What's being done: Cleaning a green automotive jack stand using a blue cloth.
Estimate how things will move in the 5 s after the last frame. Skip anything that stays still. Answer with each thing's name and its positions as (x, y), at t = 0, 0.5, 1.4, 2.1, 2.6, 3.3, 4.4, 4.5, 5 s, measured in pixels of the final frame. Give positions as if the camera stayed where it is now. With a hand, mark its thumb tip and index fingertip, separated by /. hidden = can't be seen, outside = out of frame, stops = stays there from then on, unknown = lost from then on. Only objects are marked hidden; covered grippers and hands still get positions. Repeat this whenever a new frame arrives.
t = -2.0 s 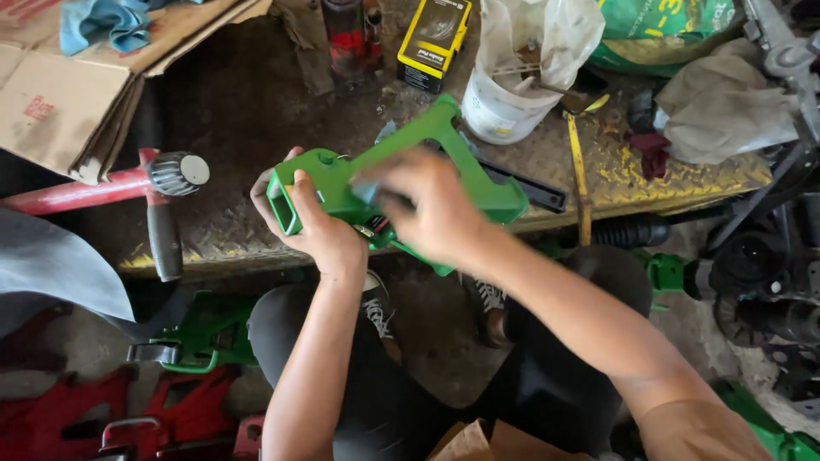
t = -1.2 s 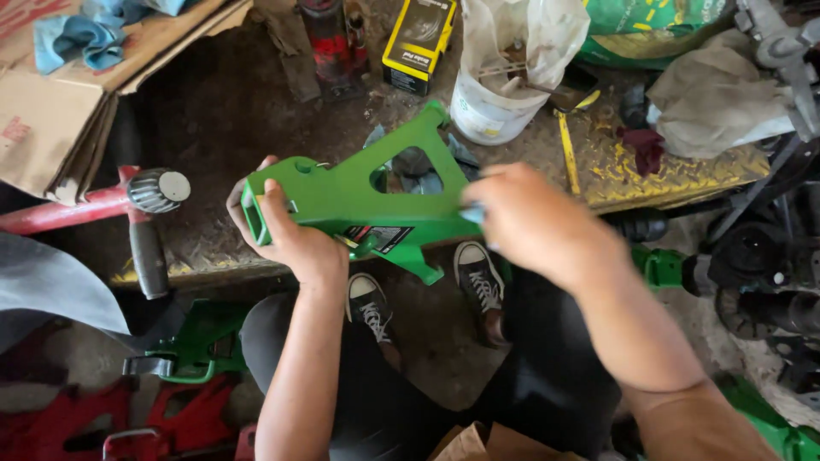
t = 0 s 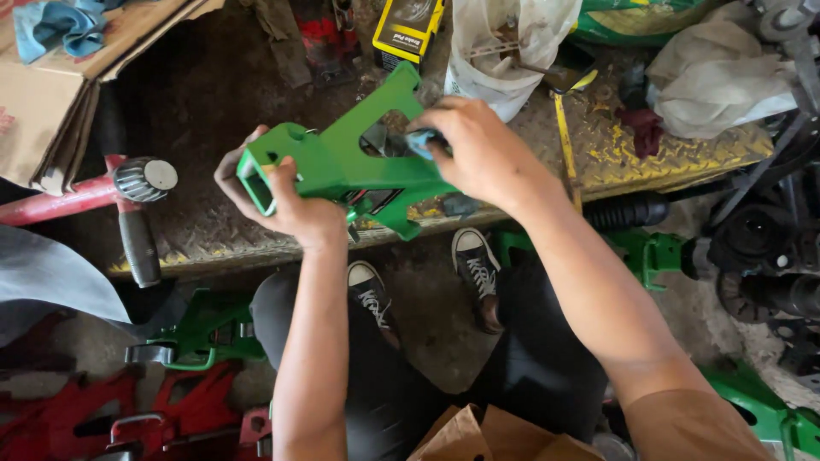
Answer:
green jack stand: (346, 160) (379, 159) (386, 163) (364, 164) (356, 170) (342, 172) (395, 158) (395, 154) (402, 157)
small blue cloth: (424, 142) (382, 146) (349, 133) (355, 185) (339, 162) (390, 157) (447, 191) (432, 189) (418, 199)
left hand: (278, 160)/(245, 149) (325, 142)/(299, 134) (298, 162)/(297, 131) (281, 172)/(283, 143) (260, 191)/(261, 157) (269, 179)/(271, 153) (381, 144)/(337, 119) (380, 147)/(331, 120) (399, 148)/(336, 107)
right hand: (432, 150)/(413, 130) (390, 162)/(366, 131) (364, 146)/(338, 115) (355, 198)/(339, 173) (347, 172)/(323, 149) (400, 170)/(376, 150) (447, 203)/(434, 177) (434, 203)/(423, 173) (426, 222)/(414, 206)

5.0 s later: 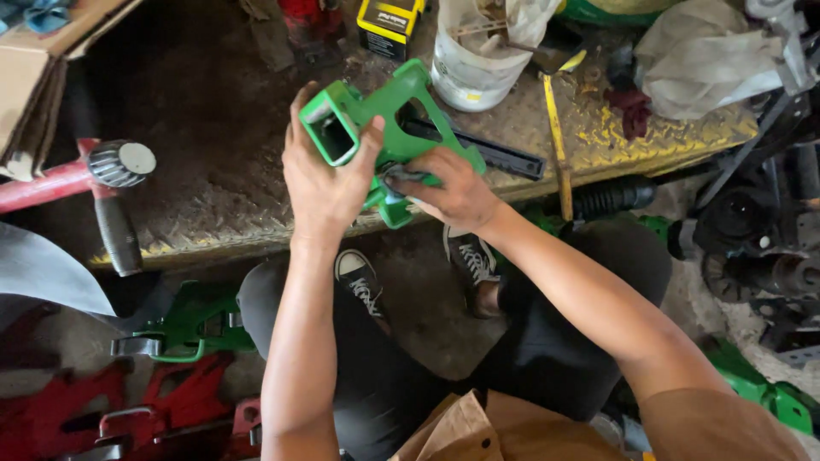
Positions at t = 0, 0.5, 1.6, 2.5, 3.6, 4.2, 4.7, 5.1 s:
green jack stand: (381, 132) (368, 142) (290, 118) (304, 112) (316, 115) (323, 116) (367, 125) (388, 130)
small blue cloth: (400, 178) (380, 220) (389, 144) (391, 85) (409, 45) (415, 90) (410, 87) (423, 47)
left hand: (377, 122)/(311, 80) (355, 117)/(322, 91) (198, 170)/(225, 155) (211, 184)/(240, 170) (236, 175)/(252, 162) (301, 183)/(251, 147) (391, 220)/(313, 172) (431, 233)/(360, 184)
right hand: (408, 201)/(396, 185) (391, 219)/(372, 217) (381, 148)/(395, 134) (398, 98)/(387, 74) (411, 35)/(415, 25) (416, 83)/(403, 63) (411, 82)/(404, 63) (429, 48)/(414, 27)

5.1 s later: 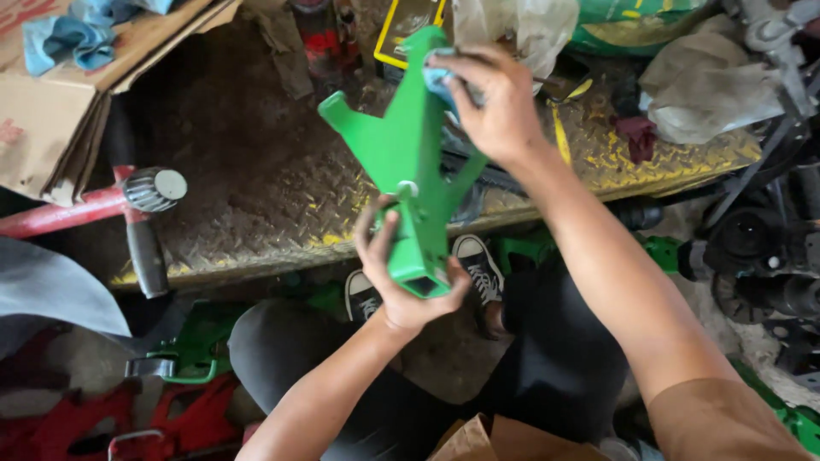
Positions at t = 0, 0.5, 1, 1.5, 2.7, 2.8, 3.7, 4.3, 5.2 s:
green jack stand: (410, 160) (438, 159) (462, 167) (464, 171) (458, 171) (461, 175) (455, 171) (466, 166) (466, 164)
small blue cloth: (442, 79) (445, 168) (488, 155) (494, 130) (524, 86) (519, 81) (467, 171) (535, 101) (537, 87)
left hand: (449, 259)/(383, 214) (483, 248)/(443, 208) (501, 266)/(471, 226) (507, 275)/(478, 230) (504, 269)/(475, 216) (504, 274)/(475, 219) (517, 285)/(484, 204) (513, 285)/(481, 210) (508, 271)/(477, 201)
right hand: (447, 80)/(434, 61) (455, 171)/(435, 159) (489, 149)/(474, 135) (505, 129)/(495, 115) (536, 81)/(523, 64) (528, 88)/(517, 66) (475, 179)/(456, 173) (535, 101)/(539, 89) (532, 82)/(542, 76)

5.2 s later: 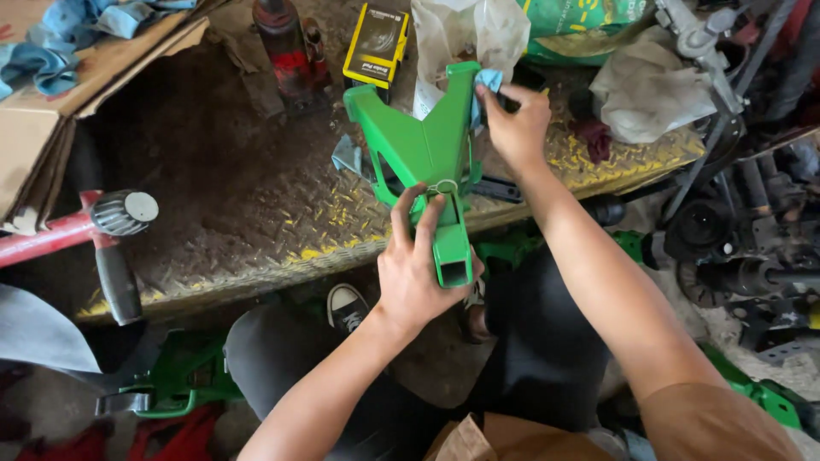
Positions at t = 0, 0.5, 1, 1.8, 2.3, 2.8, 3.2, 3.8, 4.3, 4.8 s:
green jack stand: (425, 160) (433, 161) (428, 165) (427, 167) (414, 176) (428, 176) (442, 168) (414, 162) (425, 183) (381, 204)
small blue cloth: (486, 92) (470, 190) (477, 182) (462, 200) (443, 253) (482, 214) (435, 263) (471, 284) (483, 169) hidden
left hand: (474, 260)/(438, 193) (464, 257)/(437, 188) (462, 258)/(431, 197) (456, 267)/(407, 190) (437, 282)/(397, 194) (453, 253)/(421, 173) (449, 263)/(436, 178) (480, 275)/(414, 175) (485, 302)/(443, 211) (458, 327)/(419, 242)
right hand: (481, 87)/(489, 82) (472, 208)/(468, 186) (471, 186)/(472, 179) (480, 208)/(477, 194) (445, 276)/(433, 266) (478, 222)/(480, 213) (459, 245)/(449, 242) (463, 251)/(435, 249) (496, 164)/(482, 157) (433, 167)/(421, 166)

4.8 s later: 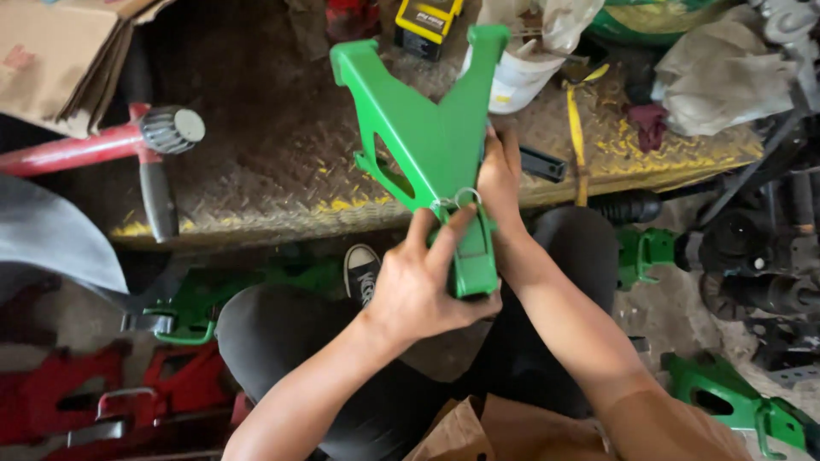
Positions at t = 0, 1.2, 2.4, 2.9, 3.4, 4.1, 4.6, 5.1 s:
green jack stand: (433, 160) (341, 118) (361, 125) (352, 128) (356, 122) (362, 119) (352, 121) (352, 123)
small blue cloth: hidden (364, 140) (373, 168) (375, 160) (375, 148) (325, 124) (349, 134) (351, 138)
left hand: (496, 298)/(473, 204) (329, 135)/(346, 104) (378, 180)/(358, 161) (373, 179)/(366, 157) (371, 172)/(367, 151) (312, 139)/(314, 134) (355, 150)/(349, 126) (360, 138)/(361, 135)
right hand: (490, 130)/(477, 128) (363, 165)/(368, 131) (393, 236)/(399, 212) (392, 227)/(400, 204) (392, 228)/(392, 198) (398, 227)/(360, 147) (386, 237)/(358, 147) (385, 228)/(350, 133)

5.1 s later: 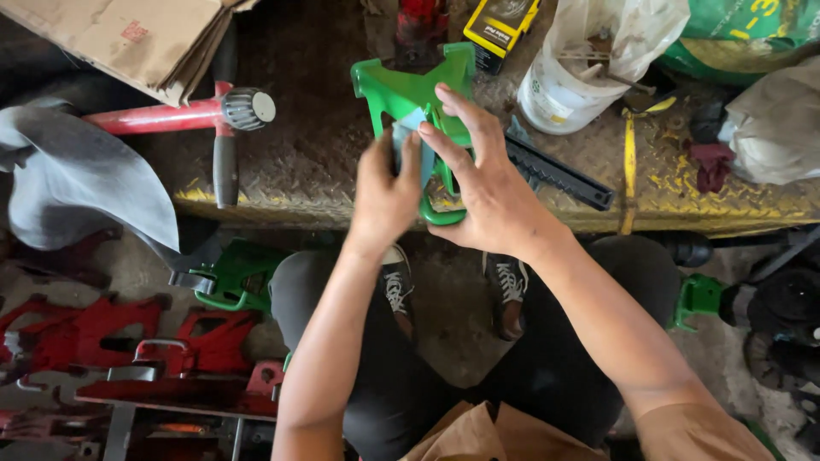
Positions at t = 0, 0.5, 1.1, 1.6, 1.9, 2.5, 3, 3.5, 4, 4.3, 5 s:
green jack stand: (420, 122) (426, 121) (445, 124) (441, 125) (434, 128) (422, 116) (414, 122) (433, 123) (435, 125) (433, 120) (421, 125)
small blue cloth: (413, 138) (421, 186) (414, 191) (440, 153) (434, 189) (390, 122) (357, 111) (373, 128) (407, 196) (393, 176) (403, 197)
left hand: (421, 139)/(421, 137) (432, 189)/(431, 170) (421, 187)/(414, 174) (462, 182)/(431, 152) (429, 177)/(411, 153) (398, 117)/(392, 104) (358, 102)/(352, 89) (377, 131)/(371, 116) (407, 183)/(396, 168) (399, 182)/(392, 161) (418, 169)/(412, 154)
right hand: (429, 224)/(420, 127) (443, 254)/(427, 123) (465, 190)/(438, 109) (464, 166)/(426, 108) (461, 167)/(426, 114) (450, 174)/(414, 136) (444, 176)/(408, 141) (440, 173)/(415, 146) (440, 171)/(417, 142) (439, 173)/(415, 146) (432, 168)/(408, 143)

